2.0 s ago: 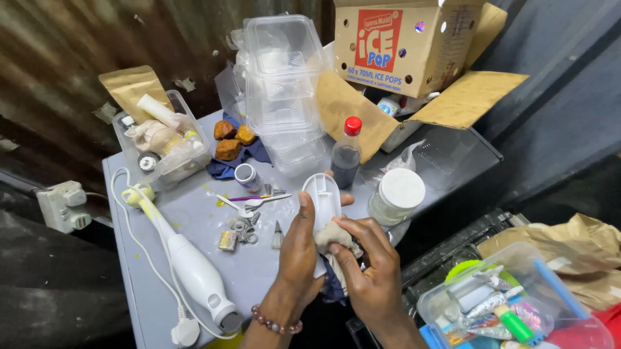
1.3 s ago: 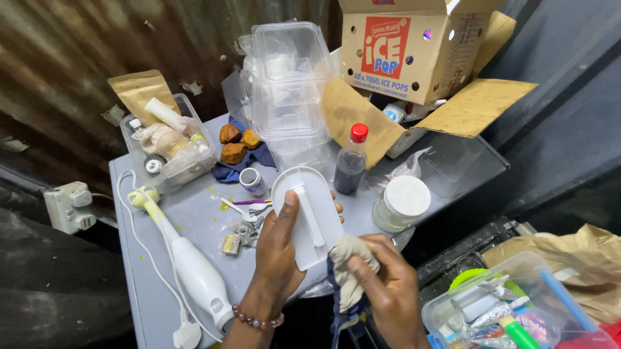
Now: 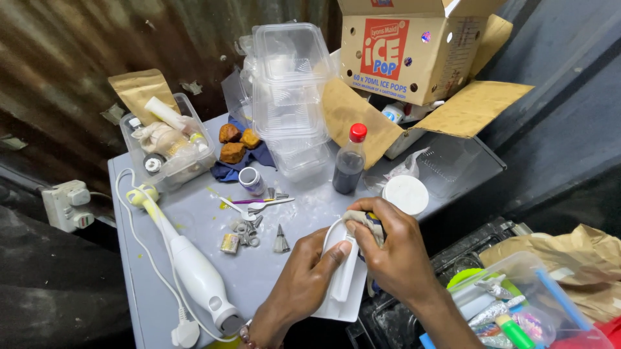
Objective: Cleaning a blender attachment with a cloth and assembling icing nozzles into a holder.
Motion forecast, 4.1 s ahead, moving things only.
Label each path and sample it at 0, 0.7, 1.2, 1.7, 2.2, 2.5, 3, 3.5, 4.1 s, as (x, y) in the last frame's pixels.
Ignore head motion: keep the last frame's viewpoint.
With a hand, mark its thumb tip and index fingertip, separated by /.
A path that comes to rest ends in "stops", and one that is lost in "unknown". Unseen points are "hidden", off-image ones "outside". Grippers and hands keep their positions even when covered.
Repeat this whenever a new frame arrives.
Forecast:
white plastic fondant smoother: (343, 270) (332, 274) (279, 227) (259, 243) (321, 273) (315, 249) (351, 295) (345, 251) (340, 245)
navy, yellow and beige cloth: (365, 227) (349, 223) (304, 254) (297, 243) (309, 192) (316, 249) (344, 210) (365, 256) (349, 206)
left hand: (348, 238)/(360, 243) (330, 243)/(343, 250) (265, 212)/(259, 193) (240, 212)/(283, 210) (304, 229)/(339, 209) (298, 218)/(339, 200) (352, 245)/(368, 212) (343, 237)/(357, 197) (322, 214)/(361, 195)
right hand: (351, 221)/(349, 212) (331, 218)/(329, 207) (296, 233)/(298, 217) (319, 209)/(314, 195) (320, 199)/(320, 165) (326, 271)/(322, 227) (353, 214)/(340, 195) (376, 229)/(368, 205) (359, 219)/(357, 181)

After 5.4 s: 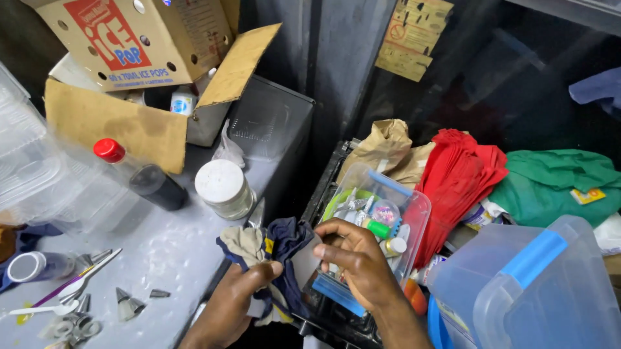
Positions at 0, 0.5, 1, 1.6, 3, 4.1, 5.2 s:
white plastic fondant smoother: (305, 260) (362, 212) (340, 232) stops
navy, yellow and beige cloth: (266, 257) (234, 252) (202, 260) (180, 279) (213, 288) (190, 324) (184, 281)
small yellow-labelled container: outside outside outside outside (91, 304) (154, 296) (135, 275)
left hand: (279, 264)/(286, 249) (256, 245)/(266, 264) (220, 250)/(236, 249) (188, 335)/(178, 306) (82, 323)/(67, 288) (143, 300)/(140, 270) (95, 274)/(112, 238)
right hand: (313, 251)/(312, 236) (378, 227)/(371, 220) (250, 304)/(243, 296) (180, 293)/(180, 261) (211, 260)/(204, 258) (177, 315)/(159, 298) (178, 275)/(174, 259)

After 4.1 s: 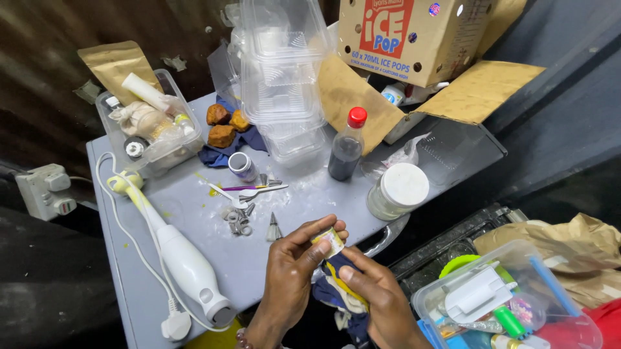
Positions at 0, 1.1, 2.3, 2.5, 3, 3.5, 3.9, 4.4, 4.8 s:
navy, yellow and beige cloth: (342, 283) (365, 250) (349, 269) (352, 276) (350, 265) (370, 247) (338, 221) (336, 219) (348, 228)
small yellow-labelled container: (328, 242) (324, 218) (334, 237) (340, 238) (336, 226) (327, 211) (328, 216) (329, 221) (330, 225)
left hand: (333, 243)/(335, 218) (316, 203)/(330, 182) (343, 213)/(348, 213) (337, 218)/(354, 202) (346, 217)/(353, 211) (318, 195)/(338, 187) (318, 202)/(335, 190) (317, 201)/(327, 179) (314, 204)/(332, 182)
right hand: (340, 270)/(324, 245) (366, 243)/(364, 227) (330, 271)/(314, 235) (349, 274)/(329, 238) (334, 267)/(316, 237) (369, 256)/(363, 221) (333, 253)/(332, 224) (335, 249)/(332, 219) (339, 250)/(345, 217)

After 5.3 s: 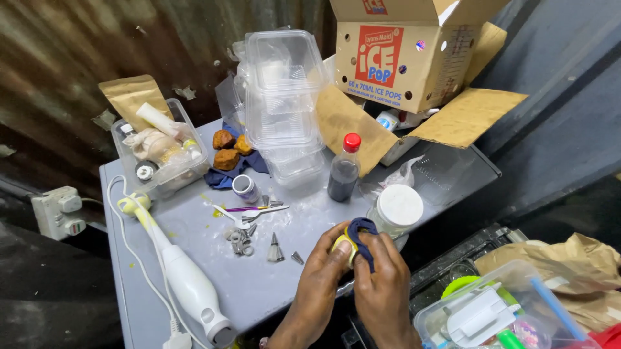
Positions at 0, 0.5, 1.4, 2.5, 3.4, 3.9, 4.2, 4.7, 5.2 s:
navy, yellow and beige cloth: (363, 238) (360, 239) (359, 250) (352, 252) (354, 254) (364, 258) (358, 289) (352, 257) (364, 272)
small yellow-labelled container: (343, 247) (351, 253) (340, 257) (343, 267) (347, 270) (354, 272) (356, 274) (339, 272) (346, 269)
left hand: (347, 243)/(353, 224) (349, 253)/(354, 255) (341, 256)/(344, 263) (344, 267)/(342, 268) (347, 272)/(345, 270) (348, 277)/(347, 276) (350, 280)/(352, 274) (342, 278)/(346, 277) (339, 270)/(340, 278)
right hand: (361, 252)/(355, 238) (372, 259)/(354, 235) (352, 256)/(351, 253) (362, 270)/(345, 248) (358, 272)/(344, 251) (348, 268)/(348, 239) (346, 272)/(349, 274) (362, 276)/(339, 251) (351, 273)/(355, 284)

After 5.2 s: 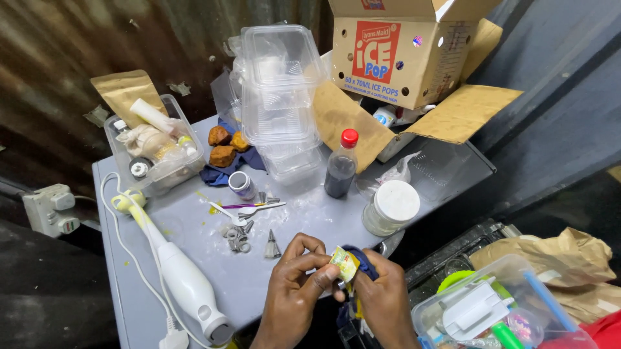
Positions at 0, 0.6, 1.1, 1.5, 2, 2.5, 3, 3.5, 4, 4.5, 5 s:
navy, yellow and beige cloth: (361, 267) (362, 259) (355, 257) (365, 289) (397, 286) (384, 337) (396, 322) (334, 257) (340, 267) (327, 235) (279, 212)
small yellow-labelled container: (343, 264) (340, 261) (344, 267) (347, 262) (338, 242) (490, 280) (520, 340) hidden hidden hidden hidden
small purple-labelled container: (242, 185) (242, 185) (242, 185) (242, 185) (242, 185) (242, 185) (242, 185) (242, 185) (240, 183) (241, 193) (276, 226)
left hand: (337, 265)/(338, 273) (338, 268)/(343, 269) (326, 270)/(338, 279) (338, 256)/(345, 262) (318, 235)/(333, 245) (480, 272)/(469, 288) (424, 259)/(408, 295) (333, 299)/(335, 262) (250, 190)/(226, 166) (228, 183)/(235, 180) (262, 219)/(278, 215)
right hand: (348, 268)/(352, 279) (351, 257)/(362, 276) (365, 279)/(368, 278) (350, 267)/(347, 275) (405, 253)/(397, 285) (423, 303)/(409, 315) (417, 291)/(396, 280) (336, 266)/(325, 264) (349, 284)/(351, 253) (333, 223)/(347, 204) (283, 227)/(284, 194)

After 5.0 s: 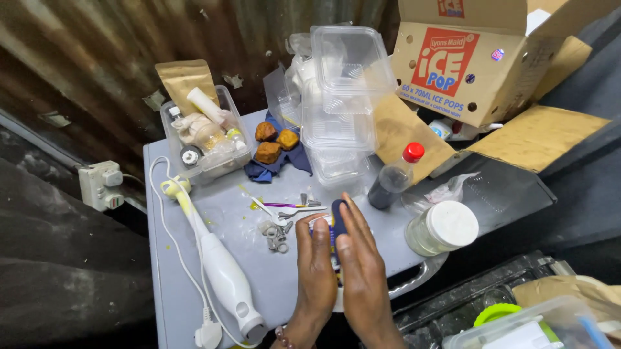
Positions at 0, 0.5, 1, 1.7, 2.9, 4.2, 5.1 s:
navy, yellow and beige cloth: (338, 221) (358, 271) (363, 265) (354, 251) (347, 267) (377, 265) (382, 268)
small purple-labelled container: (325, 233) (347, 250) (352, 260) (341, 260) (338, 238) (343, 262) (351, 272)
left hand: (316, 225)/(329, 222) (337, 231)/(351, 217) (343, 237)/(355, 233) (338, 235)/(345, 228) (319, 224)/(337, 214) (334, 242)/(346, 244) (336, 288)/(367, 249)
right hand: (343, 238)/(342, 203) (368, 242)/(361, 212) (373, 246)/(364, 225) (364, 245)/(354, 217) (357, 255)/(340, 233) (368, 268)/(368, 240) (374, 252)/(377, 238)

